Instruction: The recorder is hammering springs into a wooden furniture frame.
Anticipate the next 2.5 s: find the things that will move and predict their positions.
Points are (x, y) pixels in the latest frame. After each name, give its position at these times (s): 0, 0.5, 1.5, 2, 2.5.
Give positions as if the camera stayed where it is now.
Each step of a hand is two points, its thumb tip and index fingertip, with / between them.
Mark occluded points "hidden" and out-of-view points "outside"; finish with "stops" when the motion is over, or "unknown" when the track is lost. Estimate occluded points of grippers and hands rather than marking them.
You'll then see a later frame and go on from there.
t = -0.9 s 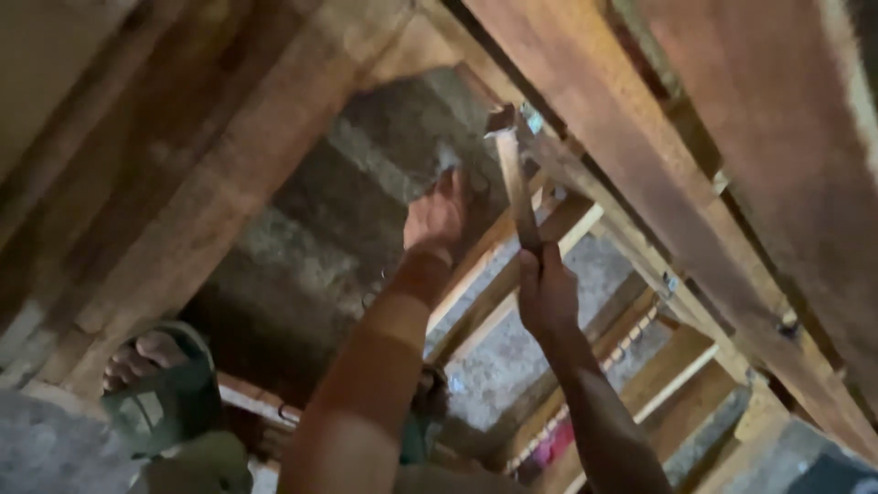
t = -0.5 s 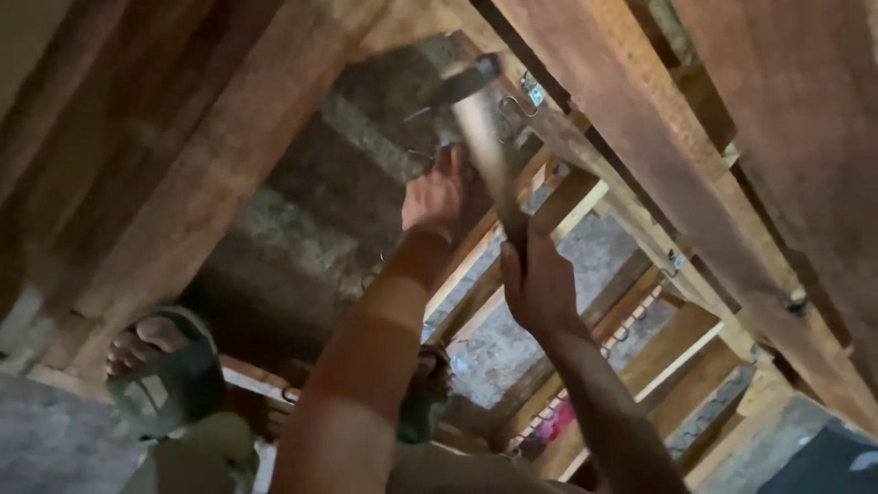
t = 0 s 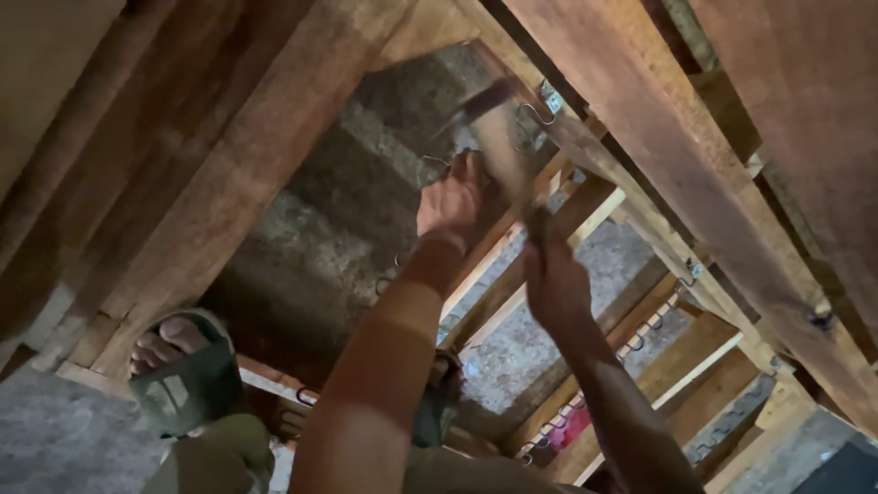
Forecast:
claw hammer with wooden handle: (513, 178) (515, 190) (548, 223) (534, 261) (506, 260)
zigzag metal spring: (440, 165) (441, 169) (441, 163) (485, 169) (472, 178)
left hand: (475, 191)/(473, 174) (468, 183)/(470, 160) (496, 183)/(472, 159) (481, 170)/(467, 172) (467, 184)/(456, 176)
right hand: (522, 254)/(539, 214) (524, 248)/(528, 229) (521, 280)/(509, 285) (539, 262)/(508, 265) (523, 265)/(499, 264)

